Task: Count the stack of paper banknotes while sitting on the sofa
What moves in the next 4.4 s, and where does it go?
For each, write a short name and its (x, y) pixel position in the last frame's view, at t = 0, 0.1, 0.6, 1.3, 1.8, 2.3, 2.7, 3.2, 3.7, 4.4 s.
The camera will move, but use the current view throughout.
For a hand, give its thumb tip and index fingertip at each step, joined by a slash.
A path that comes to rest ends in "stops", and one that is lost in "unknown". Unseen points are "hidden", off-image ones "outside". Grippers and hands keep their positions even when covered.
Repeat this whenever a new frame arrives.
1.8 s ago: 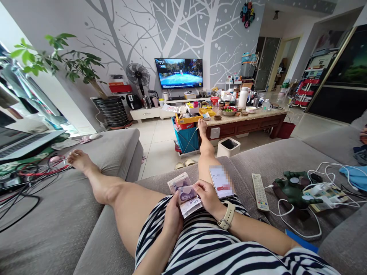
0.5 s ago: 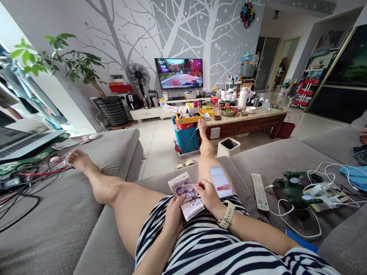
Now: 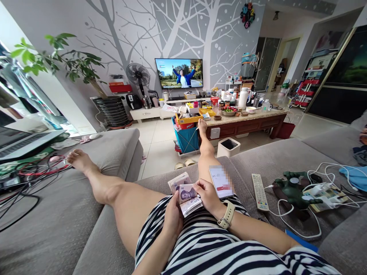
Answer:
left hand: (181, 191)/(185, 186) (180, 191)/(185, 186) (180, 192)/(185, 186) (181, 192)/(186, 188) (183, 198)/(185, 195) (178, 196)/(184, 193) (179, 193)/(185, 190) (180, 191)/(186, 189) (184, 194)/(186, 191) (180, 191)/(186, 188)

